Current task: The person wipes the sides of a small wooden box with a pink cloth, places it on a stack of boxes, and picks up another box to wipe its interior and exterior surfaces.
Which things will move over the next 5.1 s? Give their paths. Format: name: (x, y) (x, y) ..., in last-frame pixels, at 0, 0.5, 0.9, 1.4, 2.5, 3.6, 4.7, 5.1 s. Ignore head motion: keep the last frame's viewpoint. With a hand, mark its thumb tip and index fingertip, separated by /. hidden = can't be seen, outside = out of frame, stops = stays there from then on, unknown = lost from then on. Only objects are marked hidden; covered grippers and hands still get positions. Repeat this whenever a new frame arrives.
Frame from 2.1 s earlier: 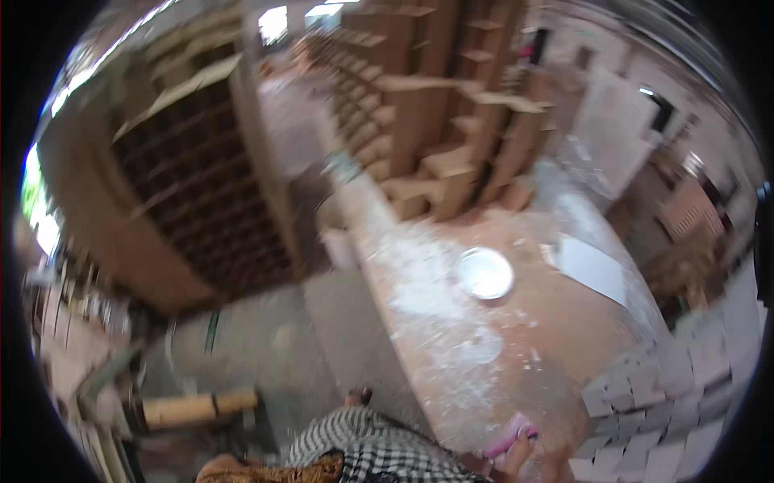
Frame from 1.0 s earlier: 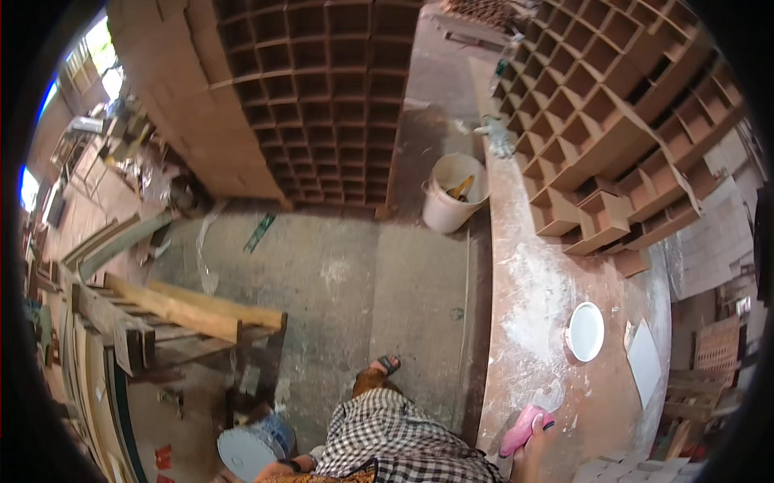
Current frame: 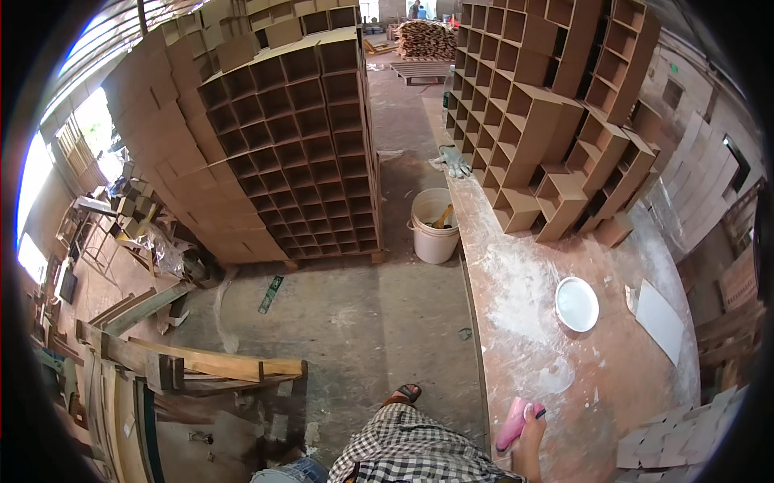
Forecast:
pink cloth: (514, 424) (514, 420) (538, 423) (548, 401) (540, 385) (576, 322) (572, 360) (562, 364)
small wooden box: (541, 117) (541, 117) (541, 117) (541, 117) (515, 182) (515, 238) (525, 331) (520, 344)
small wooden box: (526, 155) (526, 155) (526, 155) (526, 155) (542, 211) (540, 244) stops
right hand: (529, 406)/(528, 404) (528, 404)/(528, 401) (550, 410)/(551, 407) (560, 387)/(561, 387) (562, 383)/(558, 377) (577, 324)/(582, 323) (575, 349)/(577, 347) (571, 352)/(569, 347)

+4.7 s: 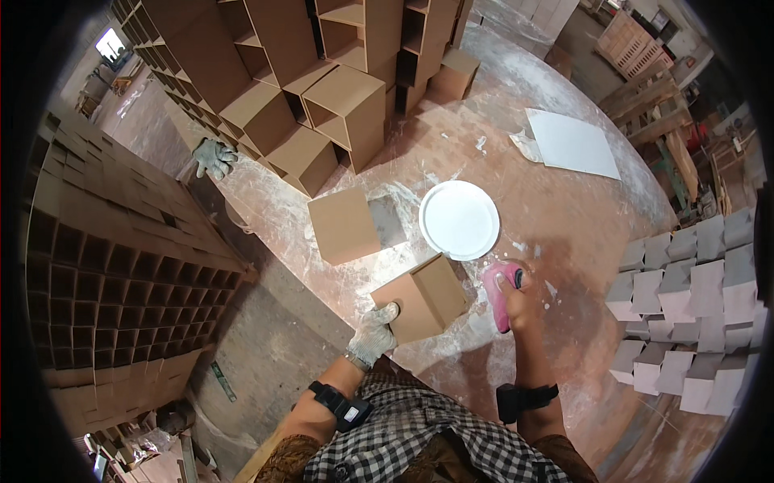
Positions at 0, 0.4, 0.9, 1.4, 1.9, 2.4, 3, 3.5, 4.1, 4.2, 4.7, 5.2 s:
pink cloth: (498, 291) (488, 321) (466, 316) (455, 335) (441, 322) (453, 290) (426, 309) (437, 346) (429, 301) (429, 301) (436, 333) (455, 315)
small wooden box: (420, 299) (426, 319) (421, 319) (423, 321) (421, 319) (420, 319) (412, 327) (426, 317) (419, 316) (419, 317) (428, 308) (424, 301)
left hand: (391, 305)/(400, 294) (398, 324)/(407, 311) (397, 324)/(404, 311) (403, 321)/(407, 307) (398, 325)/(403, 311) (399, 322)/(405, 309) (393, 320)/(403, 305) (397, 309)/(408, 296) (393, 300)/(404, 292) (394, 300)/(406, 292) (398, 283)/(408, 280) (395, 318)/(395, 292)
right hand: (495, 278)/(495, 271) (491, 302)/(484, 292) (466, 318)/(465, 302) (463, 322)/(464, 306) (446, 325)/(444, 308) (453, 283)/(461, 276) (434, 315)/(425, 296) (454, 346)/(430, 336) (447, 299)/(431, 281) (445, 304)/(428, 288) (453, 339)/(434, 323) (454, 311)/(454, 292)

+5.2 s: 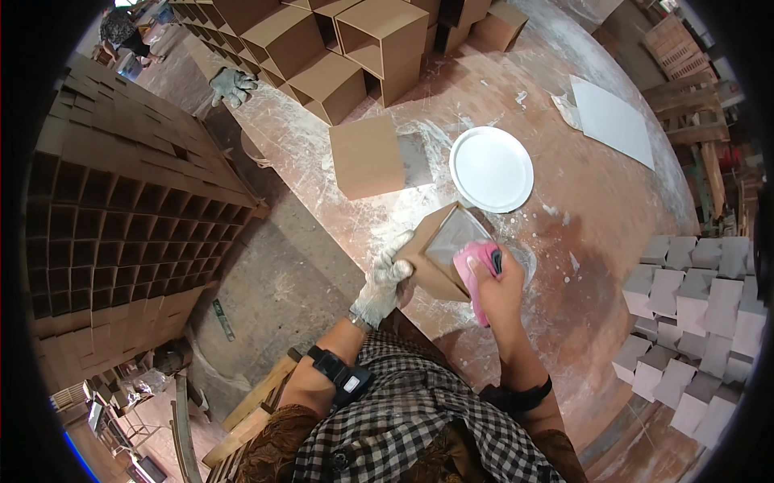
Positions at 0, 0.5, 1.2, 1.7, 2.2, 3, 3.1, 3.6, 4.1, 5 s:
pink cloth: (475, 270) (449, 266) (478, 274) (471, 265) (455, 267) (483, 295) (481, 291) (445, 304) (469, 271) (464, 271)
small wooden box: (444, 251) (435, 281) (441, 274) (439, 273) (435, 268) (447, 261) (446, 263) (441, 285) (438, 279) (436, 279)
left hand: (410, 265)/(412, 237) (413, 247)/(423, 232) (422, 231)/(431, 228) (423, 230)/(431, 230) (421, 243)/(429, 238) (425, 271)/(427, 259) (420, 262)/(427, 250) (412, 250)/(425, 251) (416, 237)/(429, 242) (417, 240)/(427, 243)
right hand: (475, 267)/(478, 246) (460, 277)/(443, 253) (482, 285)/(484, 258) (479, 287)/(471, 259) (467, 285)/(461, 260) (485, 283)/(491, 272) (482, 279)/(488, 268) (463, 310)/(444, 294) (472, 282)/(471, 257) (466, 269)/(476, 247)

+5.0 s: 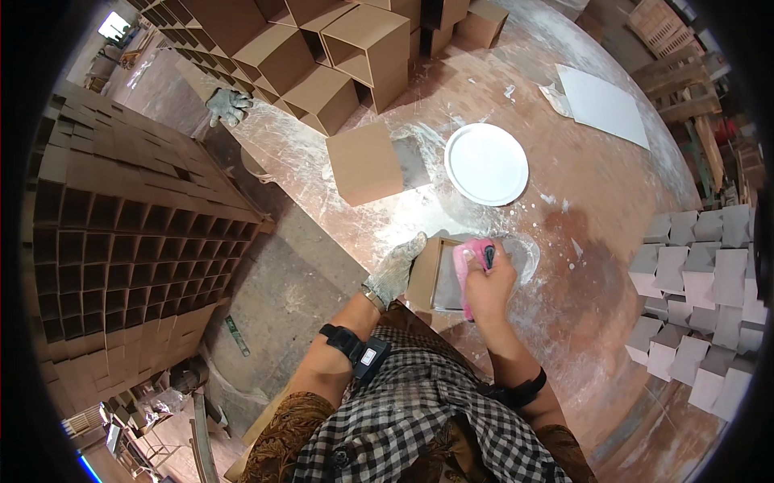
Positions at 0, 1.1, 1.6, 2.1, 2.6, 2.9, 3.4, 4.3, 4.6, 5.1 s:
pink cloth: (469, 266) (454, 263) (502, 270) (506, 322) (496, 315) (509, 260) (512, 315) (501, 319) (510, 330) (473, 325)
small wooden box: (444, 277) (444, 275) (459, 282) (462, 282) (458, 276) (463, 274) (466, 280) stops
left hand: (422, 240)/(432, 242) (423, 242)/(435, 244) (429, 247)/(438, 249) (429, 244)/(442, 248) (428, 238)/(443, 244) (431, 236)/(451, 241) (426, 243)/(446, 248) (429, 242)/(451, 247) (428, 243)/(449, 249) (437, 240)/(459, 245)
right hand: (471, 263)/(479, 241) (462, 272)/(457, 251) (509, 266)/(514, 251) (507, 302)/(512, 296) (501, 312)/(505, 296) (514, 267)/(518, 252) (516, 313)/(526, 301) (487, 327)/(496, 314) (511, 329)/(525, 322) (478, 337)/(486, 317)

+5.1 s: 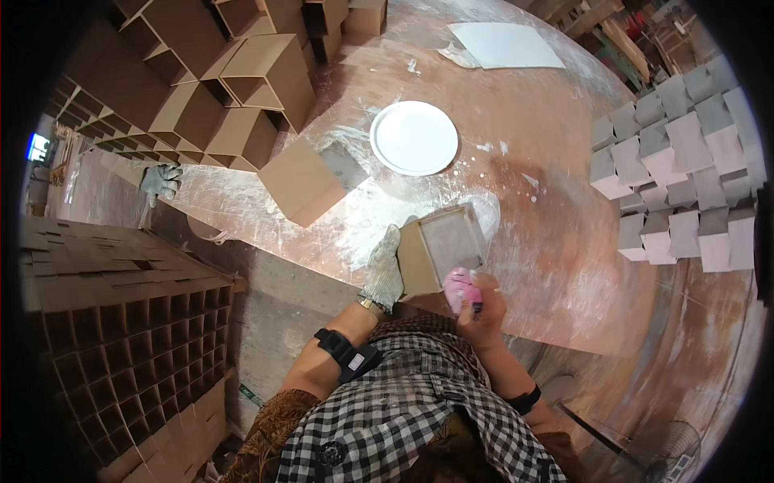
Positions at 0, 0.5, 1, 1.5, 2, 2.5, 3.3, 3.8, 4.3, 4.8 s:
pink cloth: (461, 290) (438, 235) (433, 267) (433, 275) (478, 224) (454, 219) (515, 233) (507, 245) (489, 235) (431, 151)
small wooden box: (440, 250) (434, 255) (437, 245) (439, 240) (441, 244) (433, 245) (448, 240) (424, 227) (406, 221) (416, 215)
left hand: (394, 227)/(417, 223) (405, 240)/(410, 229) (399, 237)/(412, 229) (405, 232)/(412, 221) (395, 215)/(414, 214) (393, 218)/(408, 213) (395, 212)/(415, 217) (386, 209)/(396, 208) (405, 254)/(400, 235) (431, 234)/(427, 214)
right hand: (471, 299)/(470, 277) (447, 246)/(437, 221) (454, 265)/(434, 251) (449, 278)/(425, 263) (474, 217)/(474, 200) (453, 204)/(458, 195) (512, 216)/(517, 208) (517, 222)/(505, 219) (495, 207)/(483, 208) (433, 152)/(436, 141)

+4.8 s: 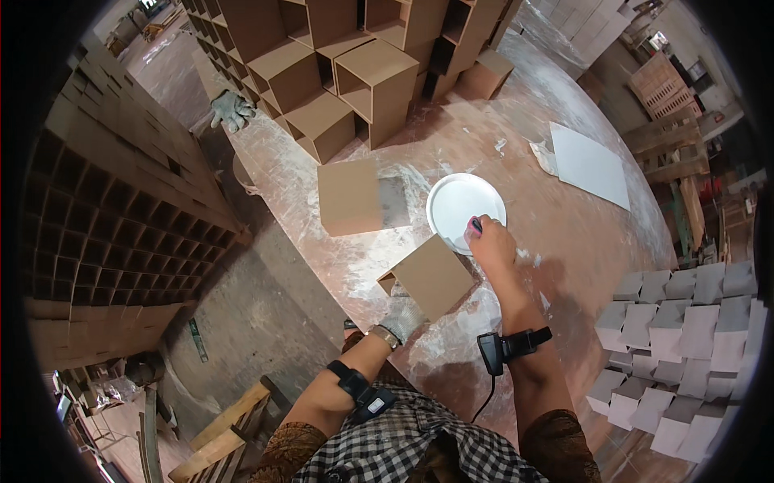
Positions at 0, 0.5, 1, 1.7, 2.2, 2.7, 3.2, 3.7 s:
pink cloth: (473, 231) (483, 240) (475, 322) (467, 280) (446, 286) (428, 343) (432, 326) (437, 285)
small wooden box: (429, 278) (430, 278) (442, 297) stops
left hand: (433, 301)/(439, 283) (439, 304)/(444, 284) (446, 320)/(450, 297) (438, 318)/(444, 300) (439, 316)/(447, 302) (438, 315)/(445, 302) (446, 306)/(454, 293) (444, 297)/(455, 284)
right hand: (474, 232)/(482, 223) (482, 241)/(490, 235) (479, 323)/(484, 304) (479, 291)/(475, 271) (467, 293)/(447, 279) (450, 333)/(424, 322) (451, 327)/(422, 312) (454, 304)/(428, 290)

